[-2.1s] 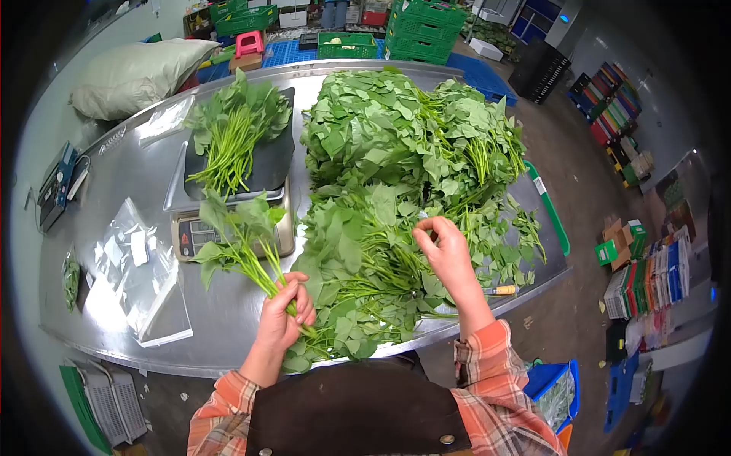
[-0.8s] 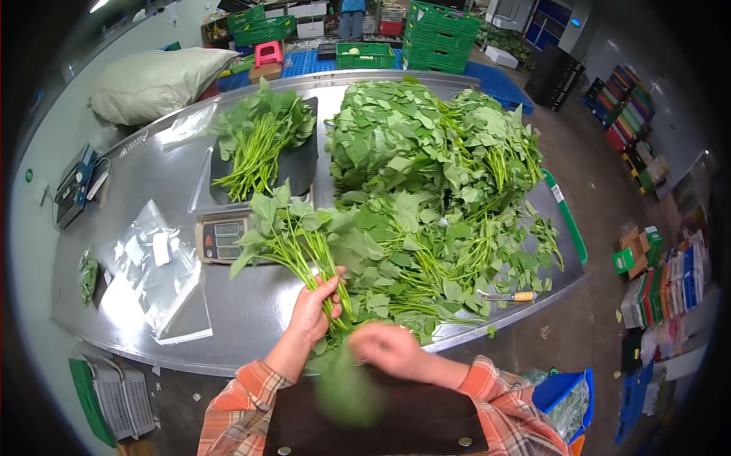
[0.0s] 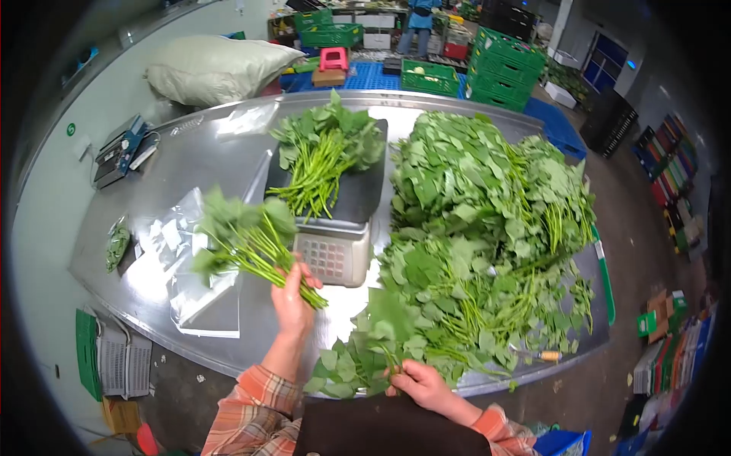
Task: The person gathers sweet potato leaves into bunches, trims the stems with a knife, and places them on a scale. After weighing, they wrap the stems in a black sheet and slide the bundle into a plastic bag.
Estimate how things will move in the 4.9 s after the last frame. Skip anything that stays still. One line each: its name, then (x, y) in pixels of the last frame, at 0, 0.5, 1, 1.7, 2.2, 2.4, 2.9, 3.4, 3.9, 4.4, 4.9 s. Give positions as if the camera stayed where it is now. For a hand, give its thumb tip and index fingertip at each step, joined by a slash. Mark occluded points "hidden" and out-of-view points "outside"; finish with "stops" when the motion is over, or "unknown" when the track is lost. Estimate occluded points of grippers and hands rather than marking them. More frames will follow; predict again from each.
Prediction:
small bunch of sweet potato leaves: (251, 243) (326, 144) (314, 149) hidden hidden hidden hidden hidden hidden hidden hidden
sweet potato leaf sprig: (388, 328) (435, 289) hidden hidden hidden hidden hidden hidden hidden hidden hidden
few sweet potato leaf sprigs: hidden hidden hidden (509, 333) (421, 333) (418, 340) (410, 326) (353, 334) (344, 295) (332, 275) (299, 266)
left hand: (297, 262)/(300, 255) (334, 181)/(303, 163) (363, 303)/(358, 288) (413, 351)/(423, 349) (417, 350)/(418, 349) (393, 346)/(395, 346) (392, 335)/(394, 333) (343, 333)/(354, 342) (384, 323)/(386, 327) (365, 321)/(362, 321) (325, 308)/(334, 306)
right hand: (394, 376)/(385, 374) (442, 329)/(436, 329) (449, 347)/(460, 344) (484, 339)/(474, 344) (432, 357)/(424, 364) (474, 333)/(463, 333) (417, 386)/(412, 378) (456, 358)/(461, 354) (398, 355)/(403, 353) (380, 337)/(380, 336) (366, 340)/(359, 348)

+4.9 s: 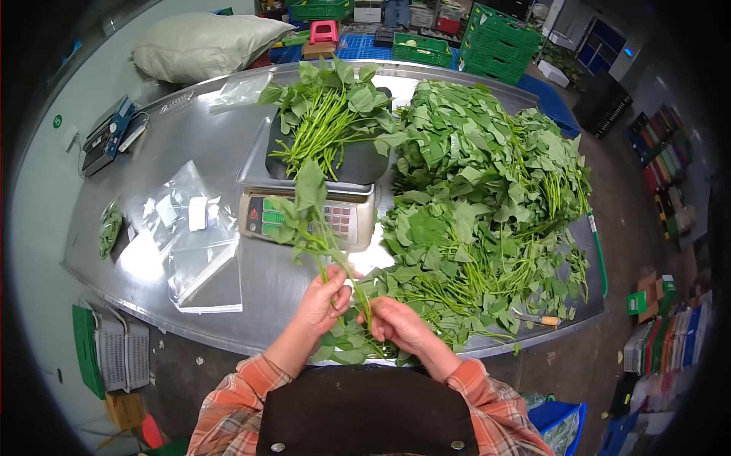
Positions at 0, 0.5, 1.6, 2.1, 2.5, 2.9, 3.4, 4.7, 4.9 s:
large bunch of sweet potato leaves: (327, 116) (327, 116) (327, 116) (327, 116) (327, 116) (324, 119) (264, 224) (249, 277) (242, 273)
few sweet potato leaf sprigs: (311, 226) (306, 228) (293, 65) (300, 90) hidden hidden hidden hidden hidden
black wrapping sheet: (337, 146) (337, 146) (337, 146) (337, 146) (337, 146) (333, 147) (263, 267) (265, 309) (266, 311)
left hand: (338, 269)/(347, 267) (320, 267)/(320, 272) (307, 115)/(298, 111) (270, 122)/(255, 128) (221, 145)/(220, 154) (277, 136)/(276, 137) (222, 217)/(228, 215) (216, 261)/(217, 257) (200, 267)/(208, 268)
right hand: (380, 301)/(373, 310) (371, 309)/(373, 305) (366, 322)/(369, 317) (466, 296)/(481, 280) (410, 236)/(405, 217) (384, 153)/(370, 144) (248, 303)/(232, 290) (259, 331)/(258, 325) (258, 328)/(258, 324)

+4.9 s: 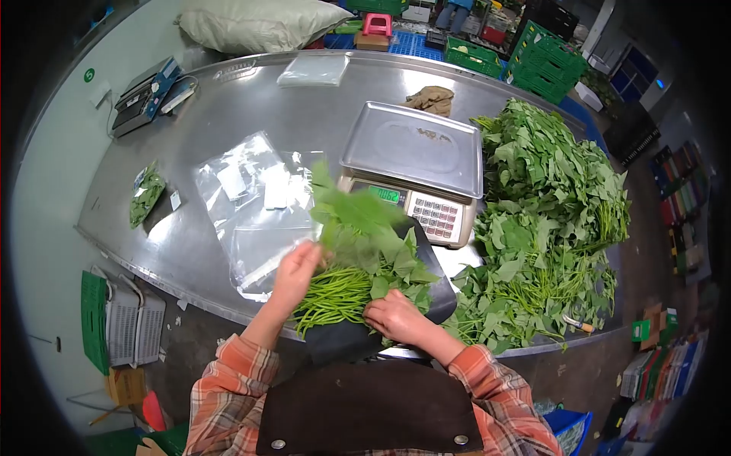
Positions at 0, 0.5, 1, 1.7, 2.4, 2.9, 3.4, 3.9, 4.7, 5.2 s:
large bunch of sweet potato leaves: (359, 262) (365, 271) (364, 274) (354, 262) (349, 298) (346, 303) (370, 324) (372, 327) (354, 327) (392, 320)
black wrapping sheet: (365, 302) (364, 301) (365, 291) (358, 282) (355, 326) (349, 330) (356, 336) (366, 328) (359, 328) (402, 327)
clear plastic bag: (270, 217) (270, 217) (270, 217) (270, 217) (270, 217) (270, 217) (270, 217) (270, 217) (270, 217) (233, 231)
left hand: (322, 252)/(328, 254) (368, 285)/(353, 260) (373, 311)/(360, 275) (364, 335)/(364, 329) (351, 320)/(342, 310) (341, 338)/(324, 320) (337, 332)/(327, 317) (306, 281)/(310, 268) (358, 327)/(343, 309) (259, 264)/(249, 247)
right hand: (371, 321)/(371, 317) (380, 318)/(373, 310) (341, 282)/(342, 259) (370, 289)/(365, 252) (372, 245)/(378, 257) (355, 260)/(366, 280) (381, 316)/(391, 313) (384, 328)/(403, 319) (370, 341)/(383, 321) (403, 346)/(420, 331)

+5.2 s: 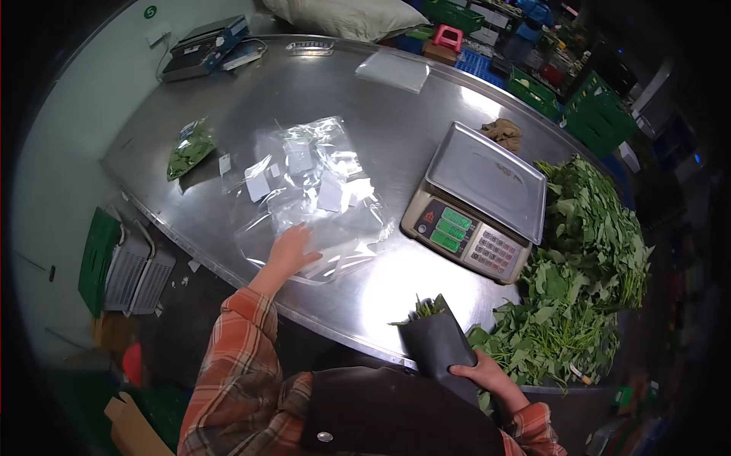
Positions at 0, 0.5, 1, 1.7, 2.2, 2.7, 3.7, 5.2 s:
large bunch of sweet potato leaves: (436, 340) (386, 297) (383, 296) (396, 300) (427, 313) (433, 313) (403, 305) (350, 303)
black wrapping sheet: (440, 348) (389, 299) (385, 298) (396, 300) (430, 315) (433, 315) (406, 305) (360, 301)
clear plastic bag: (295, 217) (278, 220) (270, 226) (273, 162) (284, 233) (276, 228) (326, 247) (352, 251)
left hand: (315, 257)/(308, 238) (269, 241)/(271, 238) (304, 272)/(300, 261) (226, 170)/(229, 164) (313, 262)/(306, 252) (307, 258)/(304, 261) (364, 247)/(364, 243) (322, 296)/(325, 287)
right hand: (453, 368)/(463, 355) (387, 308)/(410, 284) (383, 305)/(409, 282) (393, 303)/(413, 283) (431, 328)/(454, 297) (424, 324)/(449, 300) (413, 325)/(424, 287) (390, 318)/(402, 323)

